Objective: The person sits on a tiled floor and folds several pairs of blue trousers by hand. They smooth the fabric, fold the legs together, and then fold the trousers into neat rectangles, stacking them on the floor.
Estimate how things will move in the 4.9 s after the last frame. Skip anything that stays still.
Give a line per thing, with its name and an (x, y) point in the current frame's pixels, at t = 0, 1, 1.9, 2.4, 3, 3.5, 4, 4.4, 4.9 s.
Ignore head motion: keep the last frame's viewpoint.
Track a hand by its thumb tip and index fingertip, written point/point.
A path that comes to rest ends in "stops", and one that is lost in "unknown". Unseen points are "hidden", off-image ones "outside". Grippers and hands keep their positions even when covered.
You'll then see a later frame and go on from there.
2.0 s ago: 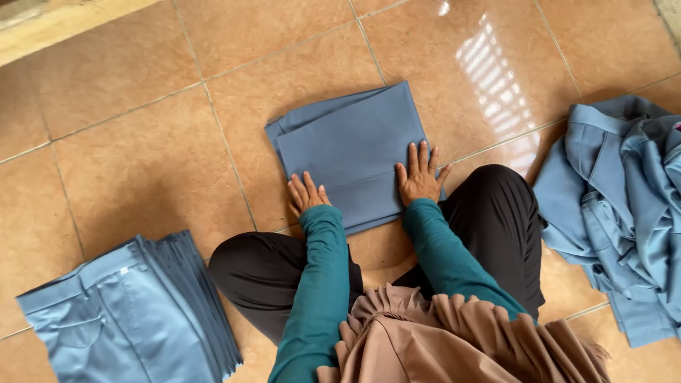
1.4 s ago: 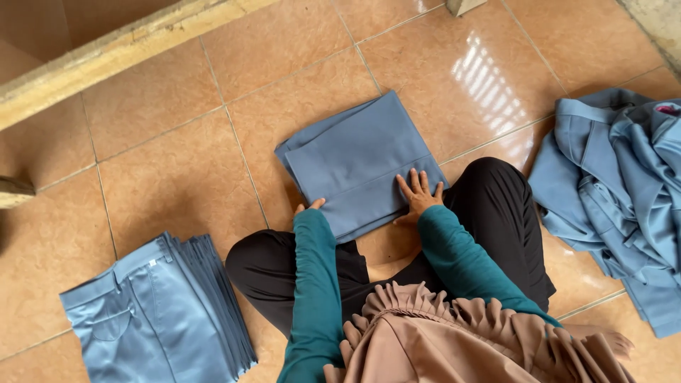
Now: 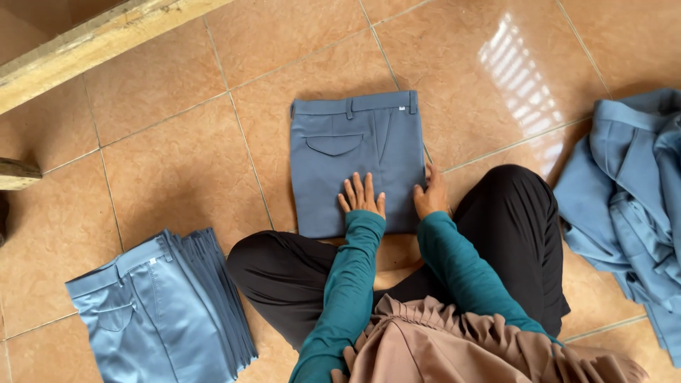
blue trousers: (358, 163) (361, 163) (357, 164) (137, 273) (158, 327) (136, 336) stops
left hand: (382, 195)/(369, 176) (317, 176)/(298, 166) (309, 160)/(297, 167) (99, 276)/(48, 287) (129, 342)/(106, 360) (191, 225)/(156, 219) (238, 212)/(216, 206) (312, 179)/(294, 167) (385, 160)/(371, 144)
right hand: (416, 188)/(429, 164) (386, 168)/(395, 147) (381, 151)/(390, 143) (174, 266)/(178, 238) (204, 316)/(205, 294) (235, 206)/(236, 189) (253, 201)/(257, 178) (332, 173)/(340, 152) (403, 150)/(415, 131)

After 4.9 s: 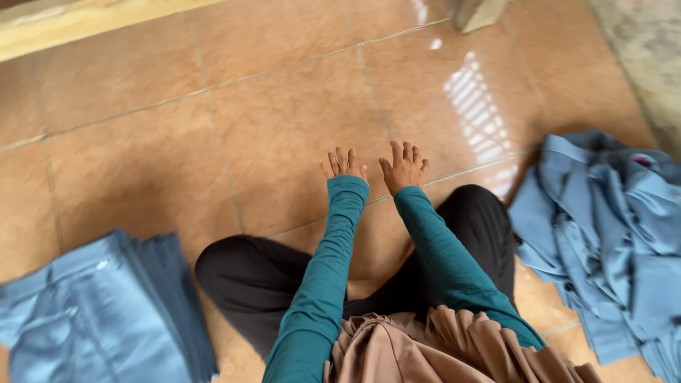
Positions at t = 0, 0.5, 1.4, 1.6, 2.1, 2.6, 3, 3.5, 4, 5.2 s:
blue trousers: (617, 218) (617, 218) (669, 240) (647, 230) (664, 220) (625, 207) (586, 195) (498, 173) (458, 153) (340, 163)
left hand: (364, 168)/(350, 151) (473, 176)/(468, 155) (534, 169)/(537, 151) (505, 165)/(496, 162) (508, 155)/(496, 155) (489, 122)/(469, 138) (431, 146)/(410, 141) (313, 142)/(299, 169) (409, 167)/(408, 147) (356, 176)/(348, 156)
right hand: (381, 159)/(393, 143) (495, 171)/(499, 166) (552, 210)/(558, 199) (628, 216)/(638, 207) (648, 173)/(657, 174) (531, 165)/(549, 158) (485, 161)/(501, 146) (391, 162)/(394, 134) (429, 157)/(442, 140) (374, 176)/(377, 157)

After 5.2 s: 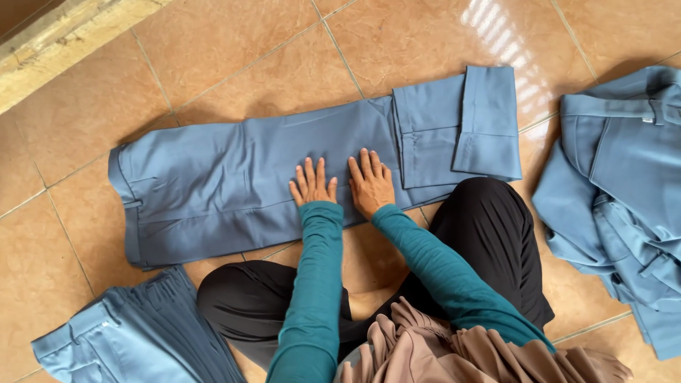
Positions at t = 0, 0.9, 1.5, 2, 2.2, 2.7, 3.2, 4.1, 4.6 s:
blue trousers: (314, 170) (271, 183) (259, 184) (250, 188) (246, 188) (251, 190) (253, 188) (267, 178) (263, 181)
left hand: (334, 180)/(321, 160) (306, 165)/(285, 147) (298, 192)/(287, 172) (337, 169)/(322, 149) (336, 170)/(323, 150) (324, 180)/(320, 156) (333, 171)/(320, 151) (302, 229)/(299, 221) (301, 229)/(299, 227)
right hand: (351, 180)/(350, 159) (381, 168)/(371, 144) (437, 136)/(446, 123) (408, 149)/(417, 137) (373, 155)/(380, 141) (352, 171)/(364, 165) (417, 135)/(425, 134) (417, 139)/(417, 135) (426, 135)/(429, 133)

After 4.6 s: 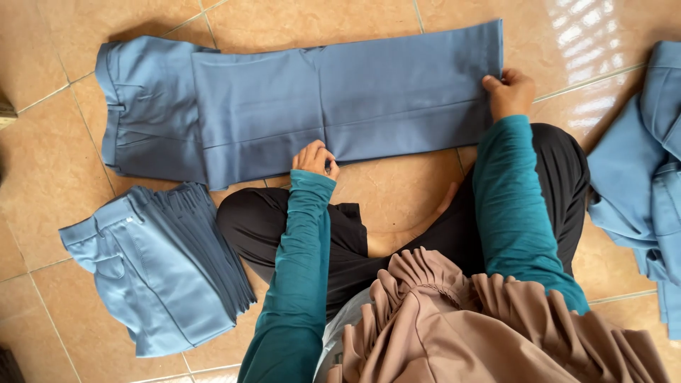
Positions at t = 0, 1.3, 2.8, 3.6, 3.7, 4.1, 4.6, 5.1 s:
blue trousers: (298, 106) (299, 111) (290, 109) (294, 158) (286, 166) (259, 119) (262, 117) (290, 114)
left hand: (330, 164)/(329, 161) (377, 124)/(363, 99) (371, 128)/(350, 107) (466, 152)/(454, 124) (468, 148)/(458, 123) (287, 112)/(310, 100) (305, 133)/(284, 124) (299, 126)/(297, 135)
right hand: (484, 78)/(488, 76) (482, 57)/(513, 37) (487, 93)/(523, 78) (642, 113)/(678, 55) (598, 104)/(645, 40) (316, 138)/(328, 89) (426, 123)/(442, 107) (475, 110)/(497, 94)

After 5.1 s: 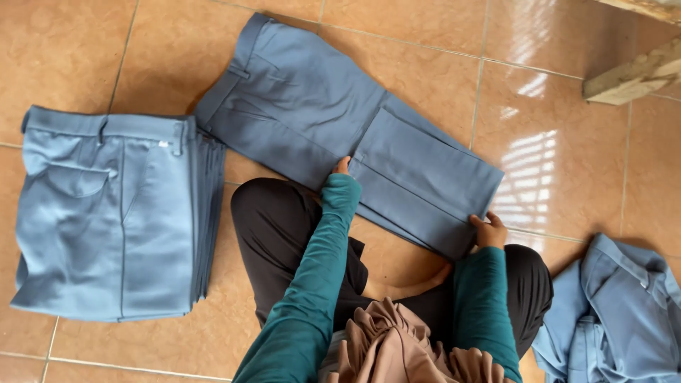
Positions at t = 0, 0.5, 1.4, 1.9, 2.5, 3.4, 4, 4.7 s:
blue trousers: (349, 138) (351, 132) (351, 132) (351, 132) (352, 134) (418, 174) (420, 171) (434, 177)
left hand: (348, 152)/(340, 157) (400, 182)/(408, 162) (396, 172)/(396, 150) (394, 172)/(394, 150) (371, 201)/(365, 168) (428, 236)/(409, 235) (438, 265)/(435, 261) (356, 201)/(356, 177)
right hand: (471, 214)/(488, 211) (413, 184)/(421, 167) (476, 168)/(497, 160) (455, 196)/(472, 186) (473, 209)/(498, 201) (514, 166)/(544, 148) (443, 209)/(446, 185) (451, 214)/(459, 186)

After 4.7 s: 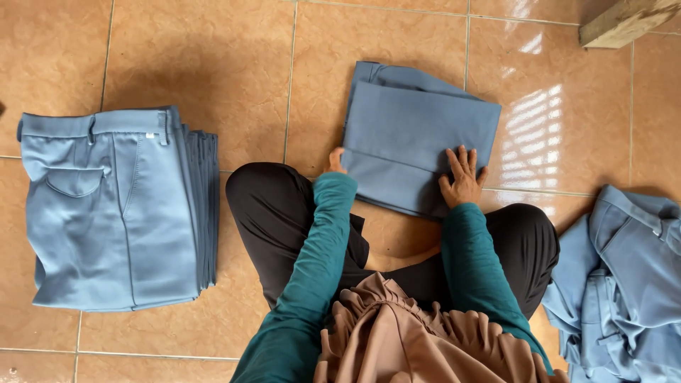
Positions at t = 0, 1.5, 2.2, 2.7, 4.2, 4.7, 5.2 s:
blue trousers: (417, 140) (430, 122) (430, 122) (430, 122) (397, 130) (405, 138) (405, 138)
left hand: (346, 176)/(344, 152) (397, 164)/(398, 142) (392, 151)/(390, 129) (355, 150)/(341, 130) (411, 127)/(399, 105) (412, 185)/(414, 166) (373, 149)/(370, 127)
right hand: (443, 179)/(448, 150) (467, 123)/(482, 110) (462, 150)/(482, 140) (465, 152)/(484, 141) (419, 179)/(424, 173) (458, 177)/(478, 162) (428, 167)/(441, 150)

